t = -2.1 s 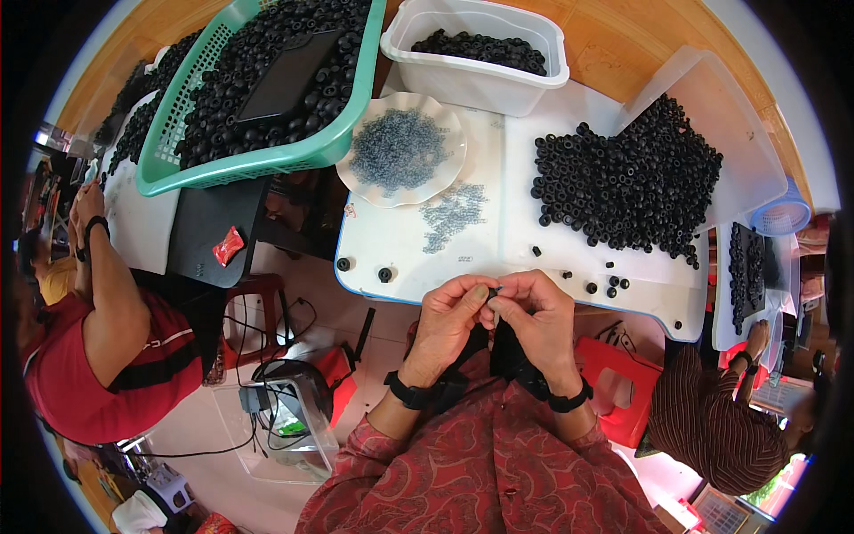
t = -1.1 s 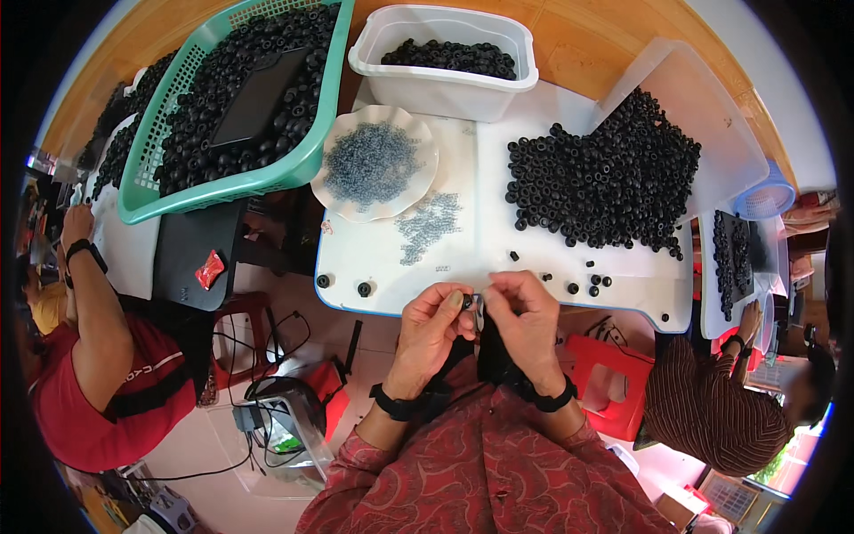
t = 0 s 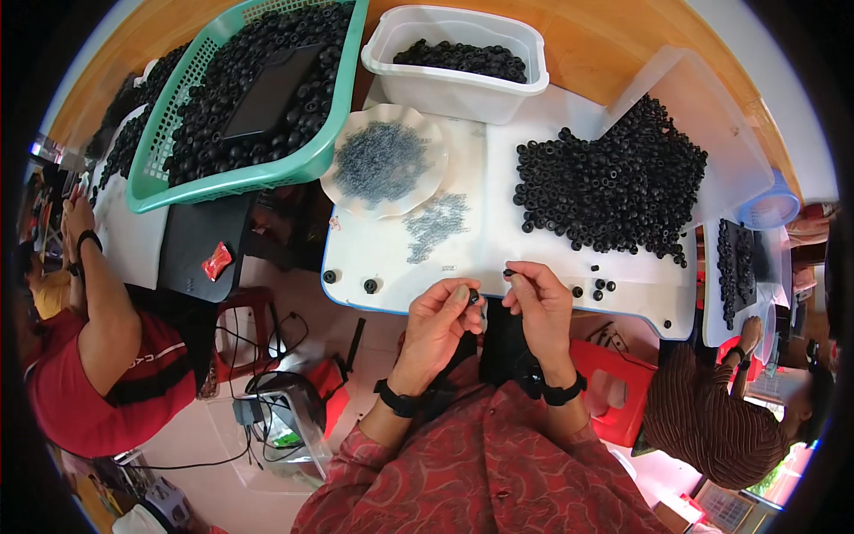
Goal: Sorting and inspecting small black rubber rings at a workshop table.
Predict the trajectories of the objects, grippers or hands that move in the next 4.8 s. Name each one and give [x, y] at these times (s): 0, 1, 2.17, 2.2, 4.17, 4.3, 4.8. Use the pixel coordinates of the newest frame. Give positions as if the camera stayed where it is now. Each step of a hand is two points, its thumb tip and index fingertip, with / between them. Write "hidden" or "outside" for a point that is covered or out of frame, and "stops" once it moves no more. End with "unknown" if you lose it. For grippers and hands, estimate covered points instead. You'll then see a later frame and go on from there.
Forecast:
small black plug: [508, 272] [493, 283] [493, 295] [493, 295] [483, 299] stops
right hand: [515, 277]/[510, 267] [500, 291]/[497, 275] [502, 301]/[502, 286] [502, 301]/[502, 286] [494, 304]/[492, 289] [493, 305]/[492, 290] [490, 303]/[501, 268]

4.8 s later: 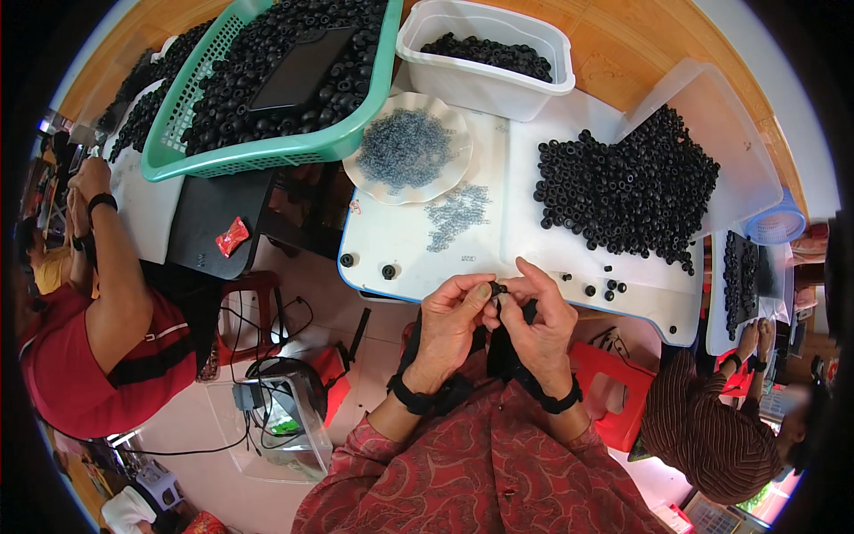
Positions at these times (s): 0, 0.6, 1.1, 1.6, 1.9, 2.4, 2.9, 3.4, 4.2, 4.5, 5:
black rubber ring: [495, 288] hidden hidden [492, 292] [493, 296] [502, 294] [502, 288] [497, 301] hidden hidden [528, 332]
left hand: [482, 289]/[490, 277] [491, 292]/[489, 279] [491, 295]/[488, 283] [481, 296]/[491, 278] [482, 302]/[495, 281] [492, 304]/[504, 282] [493, 292]/[506, 277] [488, 308]/[493, 285] [500, 333]/[499, 315] [505, 330]/[501, 321] [513, 333]/[520, 323]
right hand: [507, 296]/[520, 261] [503, 299]/[521, 257] [499, 303]/[521, 258] [475, 308]/[495, 270] [459, 317]/[490, 271] [473, 308]/[495, 273] [473, 307]/[497, 266] [498, 311]/[499, 272] [511, 340]/[507, 325] [522, 340]/[519, 326] [533, 344]/[537, 324]

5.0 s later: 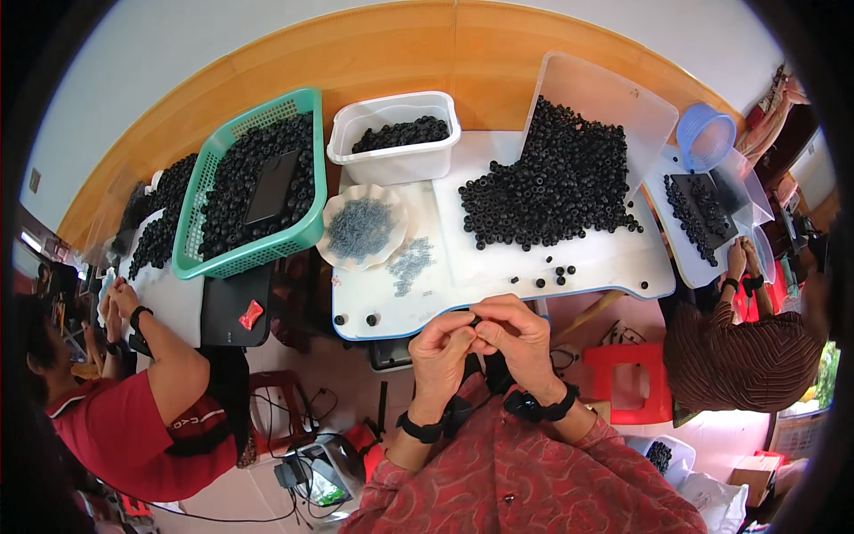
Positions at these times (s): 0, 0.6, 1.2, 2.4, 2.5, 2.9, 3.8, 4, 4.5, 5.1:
black rubber ring: [475, 322] [484, 324] [492, 324] [513, 332] [512, 331] [504, 326] hidden hidden hidden hidden
left hand: [466, 328]/[469, 318] [474, 329]/[478, 320] [481, 326]/[478, 307] [524, 357]/[511, 304] [525, 359]/[509, 301] [498, 340]/[497, 311] [430, 191]/[440, 198] [412, 137]/[425, 143] [461, 342]/[461, 340] [454, 336]/[444, 340]
right hand: [481, 328]/[477, 312] [487, 334]/[480, 312] [493, 338]/[492, 308] [509, 344]/[510, 319] [508, 344]/[509, 316] [504, 335]/[508, 309] [488, 345]/[495, 336] [494, 339]/[501, 330] [494, 351]/[501, 348] [491, 349]/[513, 308]

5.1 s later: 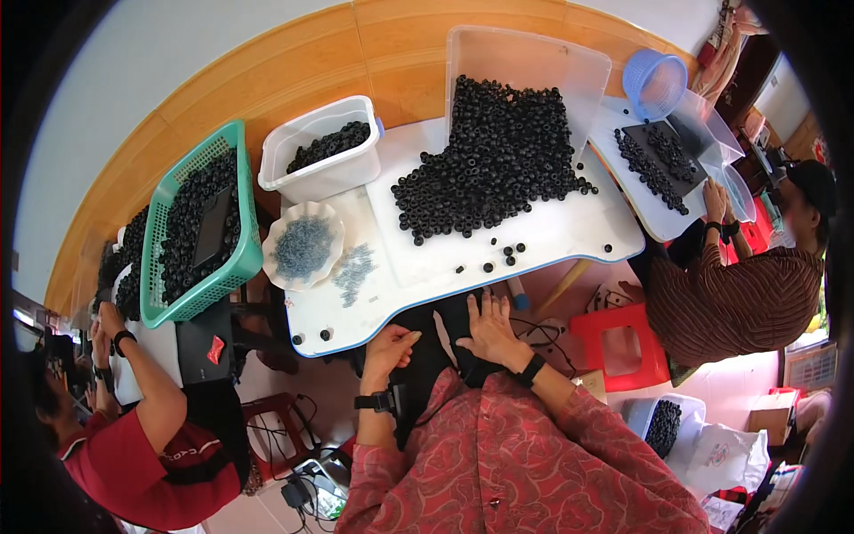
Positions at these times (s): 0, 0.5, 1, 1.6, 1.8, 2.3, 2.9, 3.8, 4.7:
black rubber ring: [508, 251] [508, 251] [508, 251] [508, 251] [508, 251] [508, 251] [508, 251] [510, 254] [442, 288]
left hand: [418, 334]/[411, 339] [417, 337]/[413, 342] [412, 337]/[409, 344] [415, 336]/[412, 343] [415, 337]/[412, 344] [417, 338]/[411, 345] [416, 336]/[413, 348] [448, 336]/[440, 339] [436, 299]/[438, 286]
right hand: [460, 341]/[475, 295] [461, 334]/[477, 291] [464, 329]/[471, 291] [502, 269]/[502, 266] [510, 250]/[509, 244] [507, 243]/[508, 231] [514, 236]/[511, 227] [508, 259]/[515, 255] [458, 291]/[453, 275]

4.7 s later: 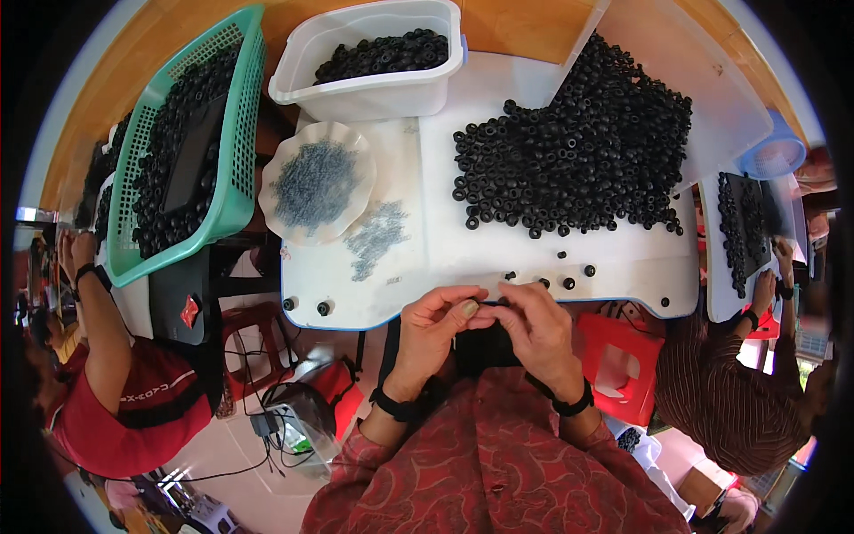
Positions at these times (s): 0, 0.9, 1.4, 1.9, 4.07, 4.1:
black rubber ring: [486, 303] [462, 296] [469, 299] [477, 304] stops
left hand: [472, 306]/[479, 289] [454, 296]/[466, 283] [465, 304]/[472, 282] stops
right hand: [502, 308]/[505, 291] [531, 258]/[537, 244] [589, 274]/[592, 264] [573, 263]/[575, 250] [651, 267]/[661, 269] [648, 268]/[659, 268]

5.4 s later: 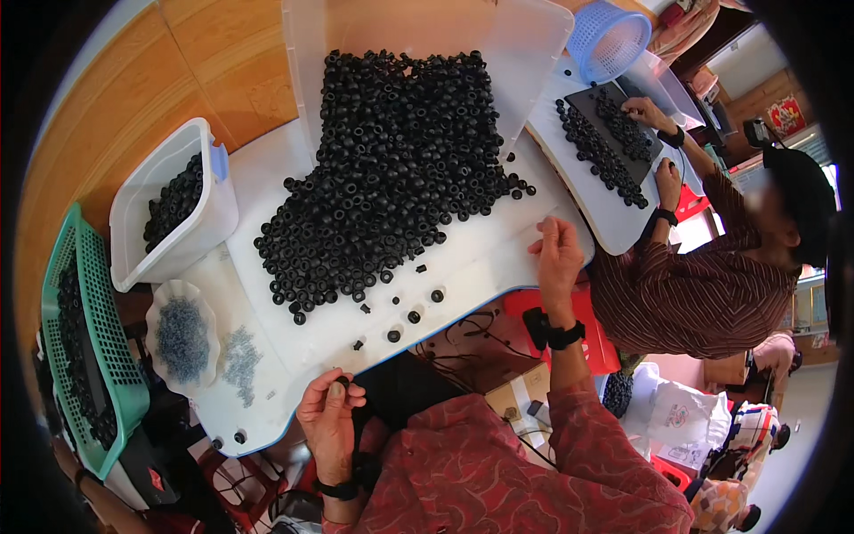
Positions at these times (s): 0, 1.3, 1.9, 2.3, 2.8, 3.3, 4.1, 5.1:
black rubber ring: [342, 383] [349, 384] [350, 384] [349, 383] [349, 383] [348, 386] [359, 393] [363, 402]
left hand: [337, 385]/[337, 370] [344, 388]/[344, 372] [345, 388]/[345, 372] [344, 388]/[345, 374] [344, 387]/[346, 373] [344, 389]/[345, 375] [355, 394]/[356, 380] [357, 405]/[359, 389]
right hand: [548, 222]/[543, 223] [443, 277]/[446, 258] [453, 275]/[455, 252] [457, 273]/[457, 254] [461, 279]/[460, 262] [464, 283]/[464, 268] [472, 291]/[473, 277] [409, 299]/[402, 285]

